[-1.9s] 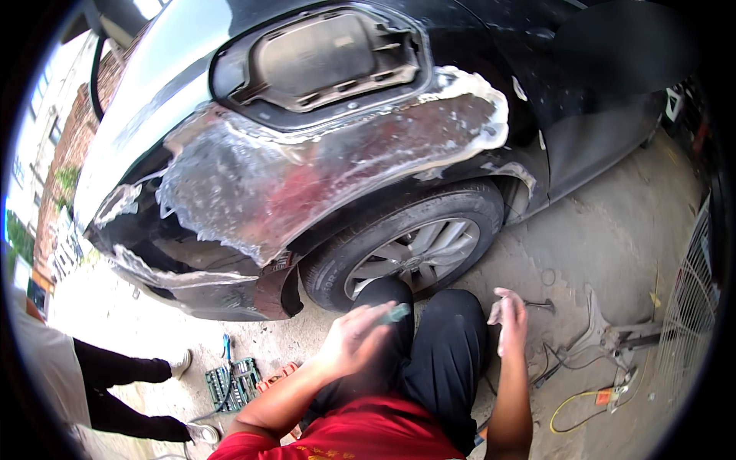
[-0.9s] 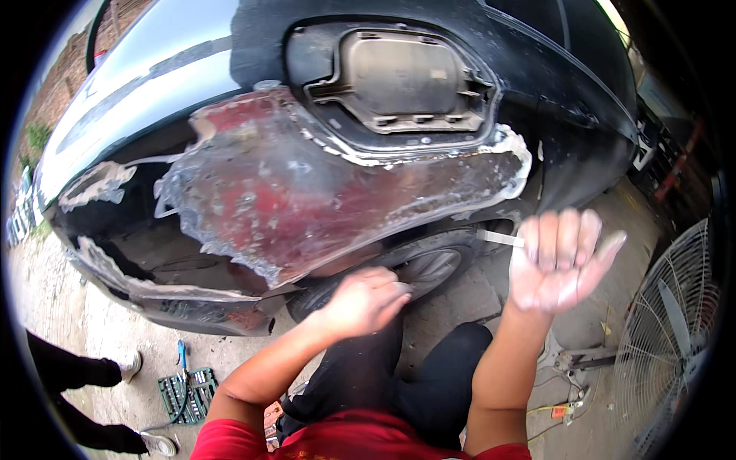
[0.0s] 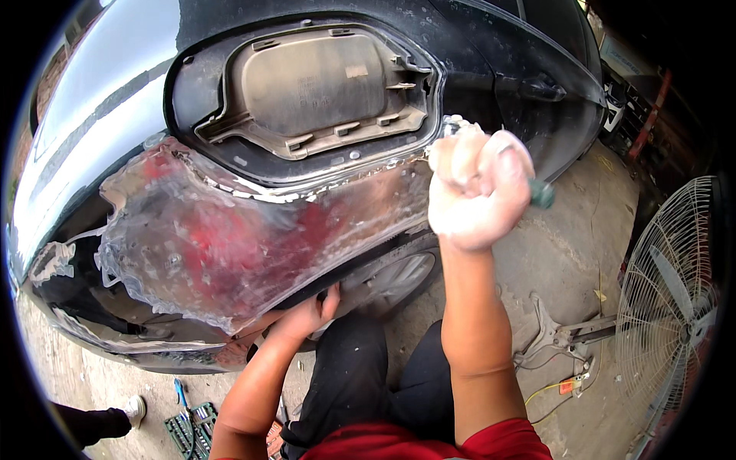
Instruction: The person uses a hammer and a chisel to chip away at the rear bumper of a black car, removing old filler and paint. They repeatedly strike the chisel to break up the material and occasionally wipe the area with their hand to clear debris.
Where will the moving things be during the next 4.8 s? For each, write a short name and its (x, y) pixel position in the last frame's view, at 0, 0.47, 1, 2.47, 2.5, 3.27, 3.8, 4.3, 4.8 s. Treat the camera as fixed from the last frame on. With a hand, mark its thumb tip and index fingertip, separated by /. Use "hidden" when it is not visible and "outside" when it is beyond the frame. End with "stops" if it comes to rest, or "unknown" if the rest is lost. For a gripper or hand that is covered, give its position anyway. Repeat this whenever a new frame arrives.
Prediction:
green-handled flat screwdriver (chisel): (489, 176) (489, 175) (474, 149) (485, 168) (490, 170) (492, 166) (490, 168) (479, 183) (473, 178)
right hand: (520, 148)/(496, 181) (523, 136)/(502, 175) (535, 124)/(515, 161) (506, 136)/(490, 176) (511, 134)/(496, 173) (515, 140)/(500, 176) (515, 133)/(497, 175) (450, 157)/(439, 164) (429, 158)/(425, 170)

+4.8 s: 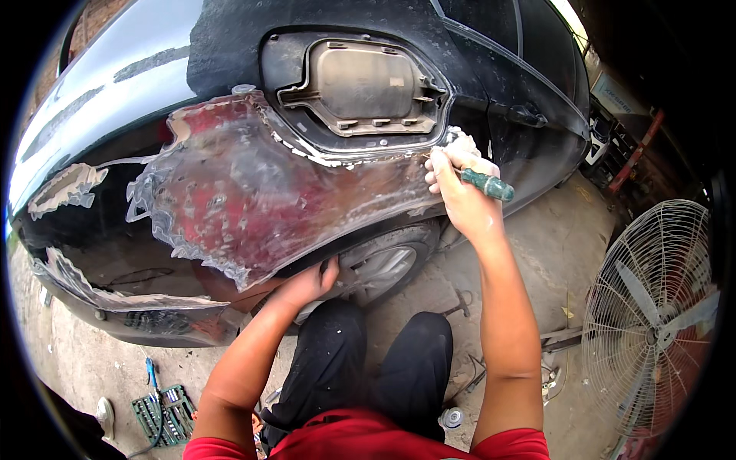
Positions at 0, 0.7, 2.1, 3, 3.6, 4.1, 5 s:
green-handled flat screwdriver (chisel): (466, 175) (466, 175) (519, 185) (470, 182) (474, 179) (471, 184) (387, 325)
left hand: (334, 260)/(334, 240) (335, 259)/(335, 238) (335, 262)/(333, 238) (331, 260)/(331, 238) (332, 262)/(332, 242) (332, 261)/(332, 241) (347, 258)/(344, 260)
right hand: (434, 155)/(428, 166) (438, 152)/(429, 173) (485, 151)/(473, 173) (452, 143)/(450, 159) (441, 152)/(438, 167) (437, 151)/(431, 176) (356, 328)/(347, 332)

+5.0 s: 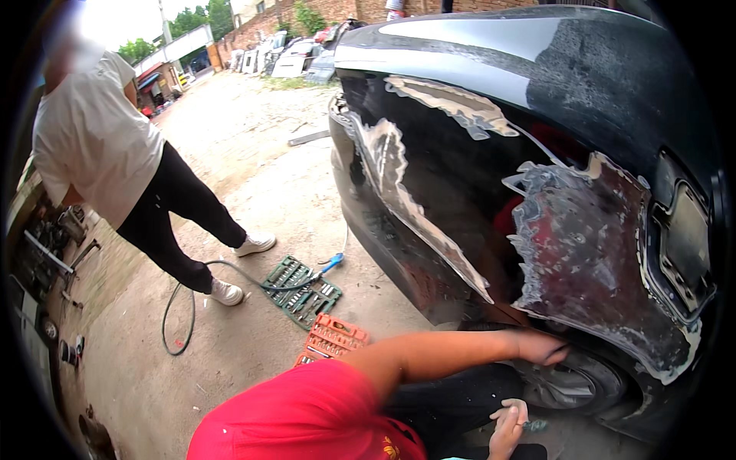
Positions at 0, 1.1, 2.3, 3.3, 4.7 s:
green-handled flat screwdriver (chisel): (527, 426) hidden hidden hidden (637, 432)
left hand: (563, 355)/(558, 354) (562, 344)/(564, 337) (562, 346)/(561, 341) (567, 358)/(570, 345) (562, 353)/(571, 335)
right hand: (512, 405)/(503, 401) (542, 414)/(537, 408) (546, 405)/(536, 406) (547, 400)/(548, 397) (645, 433)/(643, 424)

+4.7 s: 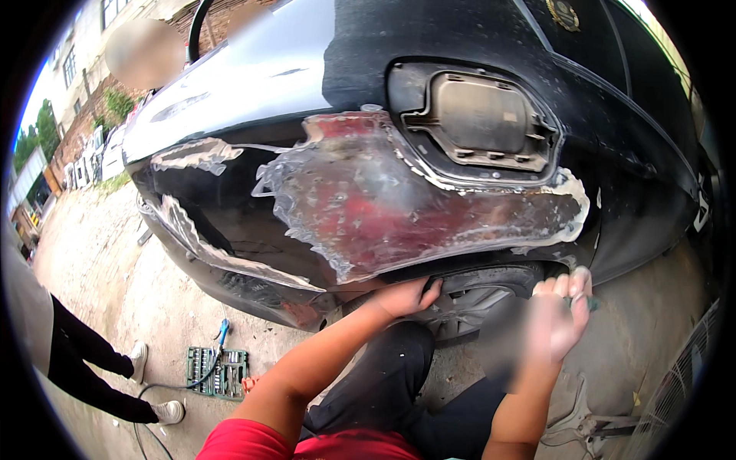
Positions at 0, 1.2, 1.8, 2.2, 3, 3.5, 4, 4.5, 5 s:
green-handled flat screwdriver (chisel): (569, 301) (441, 193) (435, 189) (433, 190) (433, 191) (435, 187) (432, 188) (434, 190) (434, 195)
left hand: (439, 285)/(437, 266) (443, 288)/(448, 273) (440, 293)/(447, 280) stops
right hand: (579, 297)/(570, 290) (447, 220)/(426, 182) (448, 220)/(424, 182) (445, 212)/(424, 176) (450, 209)/(426, 170) (451, 204)/(429, 170) (449, 209)/(428, 173) stops

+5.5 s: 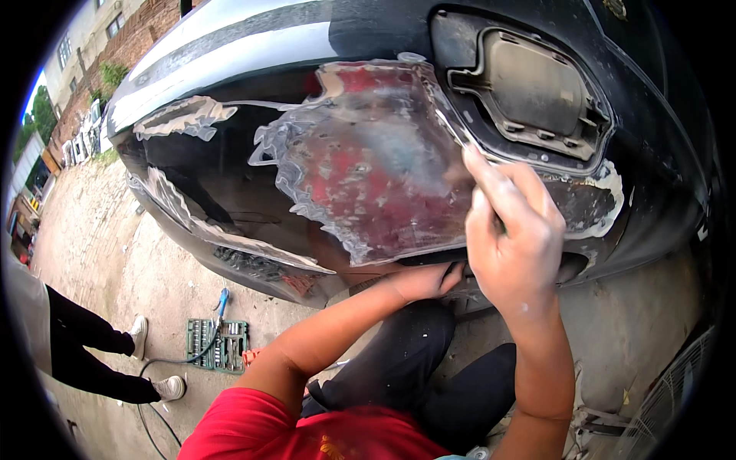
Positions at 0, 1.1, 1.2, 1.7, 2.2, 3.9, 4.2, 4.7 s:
green-handled flat screwdriver (chisel): (476, 175) (529, 212) (537, 214) (570, 224) (612, 207) (632, 171) (631, 160) (624, 144)
left hand: (456, 278)/(461, 267) (455, 269)/(461, 250) (455, 270)/(460, 253) (454, 267)/(458, 251) (454, 267)/(457, 249) (462, 231)/(482, 223) (461, 230)/(486, 225) (458, 237)/(482, 236)
right hand: (488, 193)/(471, 146) (537, 231)/(530, 198) (545, 235)/(539, 201) (575, 240)/(569, 207) (624, 233)/(628, 204) (674, 168)/(649, 152) (673, 153)/(640, 137) (662, 109)/(626, 117)

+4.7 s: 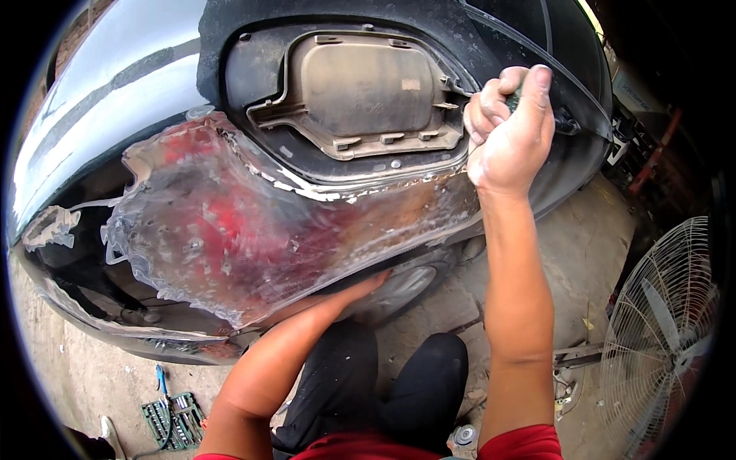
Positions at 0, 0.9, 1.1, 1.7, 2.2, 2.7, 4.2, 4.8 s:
green-handled flat screwdriver (chisel): (500, 121) (489, 127) (487, 121) (541, 232) (398, 293) (433, 249) (492, 216) (491, 210)
left hand: (349, 251)/(373, 243) (353, 252)/(376, 245) (357, 248)/(380, 241) (354, 249)/(376, 240) (380, 258)/(377, 232) (384, 261)/(380, 235) (382, 258)/(376, 233) (353, 238)/(367, 226)
right hand: (550, 68)/(500, 90) (553, 73)/(499, 93) (547, 71)/(496, 96) (595, 196)/(569, 210) (394, 271)/(414, 266) (419, 251)/(431, 242) (488, 205)/(481, 199) (473, 197)/(462, 195)

